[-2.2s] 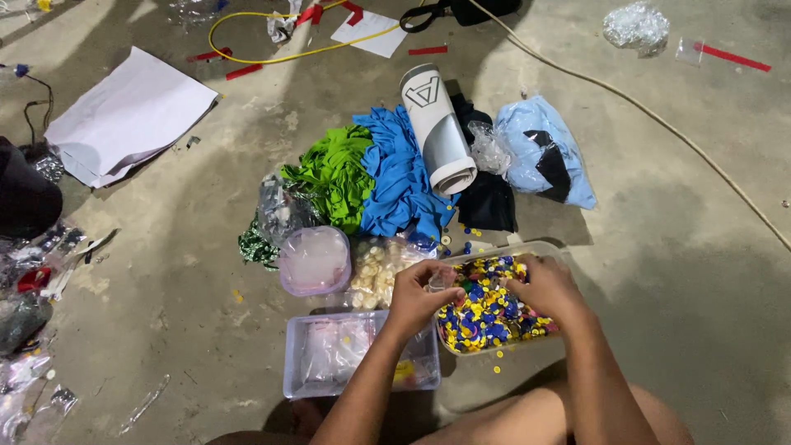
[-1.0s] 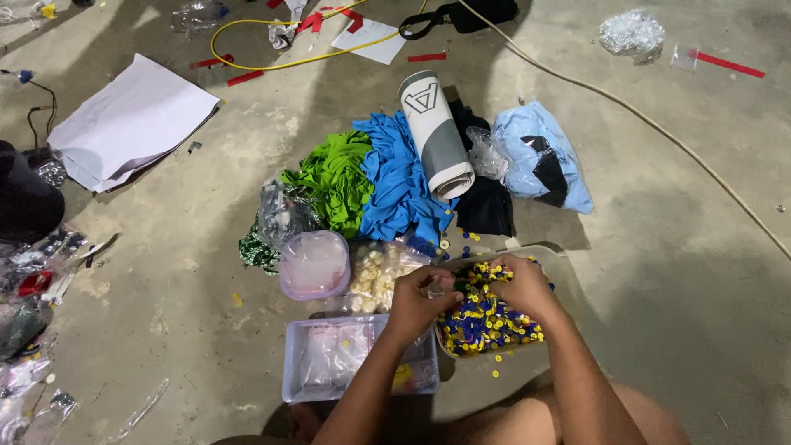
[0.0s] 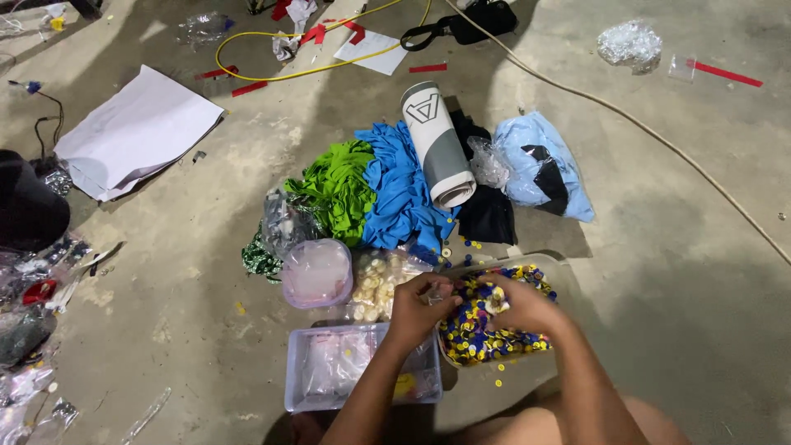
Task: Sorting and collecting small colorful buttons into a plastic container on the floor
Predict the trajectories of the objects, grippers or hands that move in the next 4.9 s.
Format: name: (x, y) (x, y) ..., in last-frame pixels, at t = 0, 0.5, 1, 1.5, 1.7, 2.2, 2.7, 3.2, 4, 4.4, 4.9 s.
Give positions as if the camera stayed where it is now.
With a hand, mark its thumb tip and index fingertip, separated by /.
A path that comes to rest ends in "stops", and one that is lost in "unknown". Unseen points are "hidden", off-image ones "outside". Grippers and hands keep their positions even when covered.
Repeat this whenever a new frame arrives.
small clear plastic bag: (435, 294) (436, 294) (450, 299) (449, 297) (446, 296) (458, 304) (452, 299) (452, 301) (450, 299) (450, 298) (457, 302)
left hand: (460, 301)/(450, 284) (460, 298)/(449, 282) (473, 316)/(464, 291) (470, 312)/(463, 284) (467, 312)/(460, 284) (480, 320)/(470, 291) (473, 312)/(463, 283) (474, 315)/(464, 288) (471, 312)/(461, 287) (472, 312)/(463, 285) (476, 316)/(467, 286)
right hand: (490, 325)/(482, 278) (485, 310)/(492, 301) (475, 287)/(472, 281) (515, 314)/(518, 303) (513, 312)/(515, 301) (484, 289)/(484, 277) (513, 327)/(519, 320) (530, 308)/(533, 300) (522, 304)/(520, 298) (524, 306)/(522, 307) (477, 284)/(475, 282)

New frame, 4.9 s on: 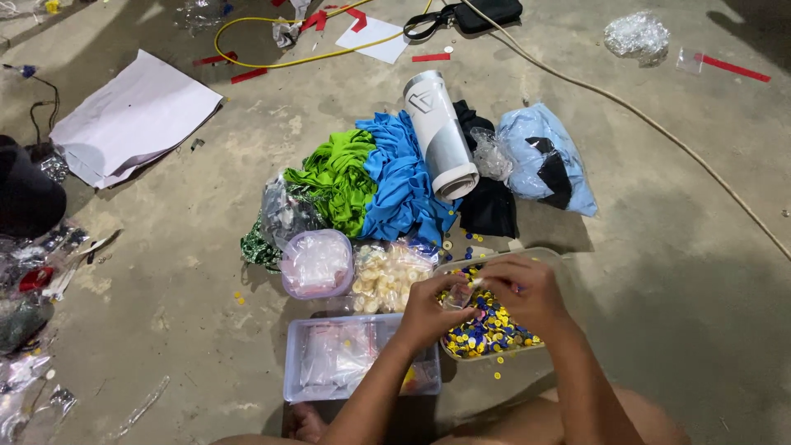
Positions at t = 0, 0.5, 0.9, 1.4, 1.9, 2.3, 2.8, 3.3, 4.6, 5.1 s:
small clear plastic bag: (457, 295) (453, 295) (452, 293) (452, 298) (448, 290) (444, 290) (444, 289) (442, 288) stops
left hand: (477, 310)/(468, 280) (475, 308)/(463, 279) (473, 306)/(462, 277) (480, 308)/(470, 279) (473, 302)/(462, 276) (469, 295)/(458, 275) (467, 293)/(456, 274) (464, 292)/(458, 273) (449, 281)/(452, 268) (456, 290)/(454, 272)
right hand: (478, 278)/(476, 276) (526, 277)/(520, 272) (512, 296)/(510, 293) (462, 290)/(458, 288) (485, 297)/(507, 272) (470, 310)/(473, 273) (508, 281)/(518, 267) (473, 308)/(475, 292) (524, 295)/(511, 281) (520, 290)/(518, 279)

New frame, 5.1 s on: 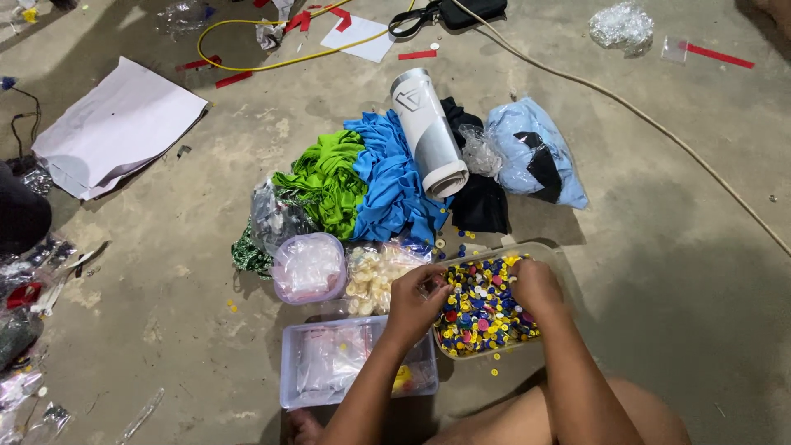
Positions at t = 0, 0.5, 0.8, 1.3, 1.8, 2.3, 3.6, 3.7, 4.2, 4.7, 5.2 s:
small clear plastic bag: (430, 287) (431, 287) (432, 287) (432, 287) (433, 289) (432, 289) (453, 302) (451, 297) (424, 289) stops
left hand: (449, 289)/(446, 271) (451, 289)/(447, 273) (452, 288)/(447, 272) (451, 288)/(445, 275) (452, 290)/(448, 276) (451, 290)/(447, 275) (471, 301)/(459, 299) (465, 299)/(459, 290) (447, 283)/(439, 272) (448, 284)/(442, 273) (452, 283)/(446, 275)
right hand: (514, 286)/(512, 275) (511, 257)/(504, 255) (478, 285)/(480, 277) (509, 283)/(504, 279) (495, 289)/(491, 286) (495, 277)/(495, 270) (464, 288)/(442, 291) (484, 276)/(464, 275) (460, 324)/(458, 305) (450, 332)/(445, 309) (446, 328)/(458, 310)

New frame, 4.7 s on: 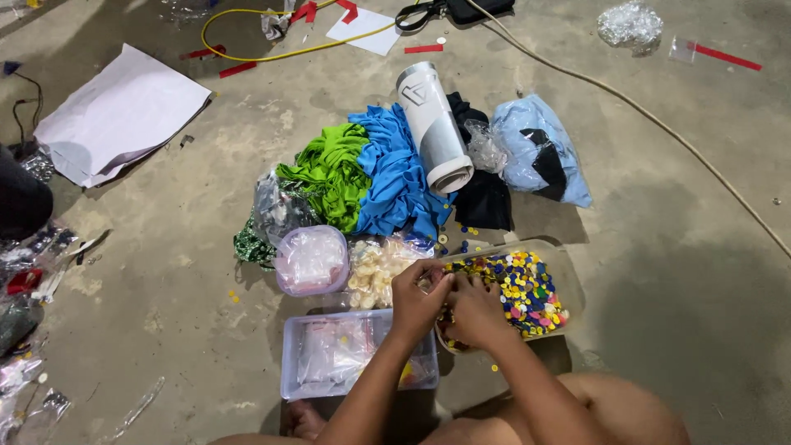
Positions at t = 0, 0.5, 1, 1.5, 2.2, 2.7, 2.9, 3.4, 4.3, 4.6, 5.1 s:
left hand: (451, 277)/(445, 267) (455, 277)/(449, 269) (450, 276)/(445, 268) (445, 275)/(441, 266) (451, 280)/(442, 265) (451, 279)/(443, 265) (452, 279)/(444, 265) (455, 283)/(446, 267) (457, 282)/(448, 267) (455, 280)/(447, 266) (467, 289)/(456, 271)
right hand: (450, 325)/(446, 303) (447, 322)/(459, 305) (496, 295)/(491, 276) (490, 298)/(484, 294) (488, 309)/(491, 302) (482, 299)/(488, 302) (474, 301)/(480, 302) (467, 291)/(471, 291) (473, 321)/(474, 311) (471, 319)/(470, 314) (451, 279)/(452, 267)

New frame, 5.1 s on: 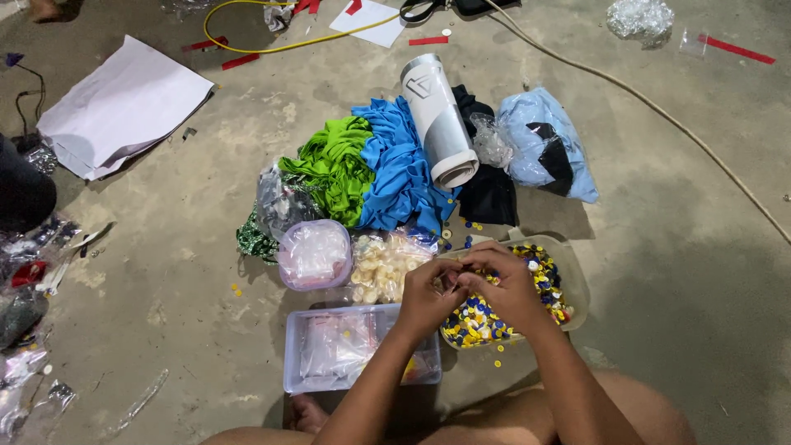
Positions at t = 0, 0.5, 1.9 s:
small clear plastic bag: (445, 283) (437, 279) (425, 275)
left hand: (472, 286)/(461, 267) (462, 281)/(454, 263) (457, 272)/(446, 261)
right hand: (456, 275)/(457, 263) (484, 339)/(486, 326) (479, 297)/(474, 296)

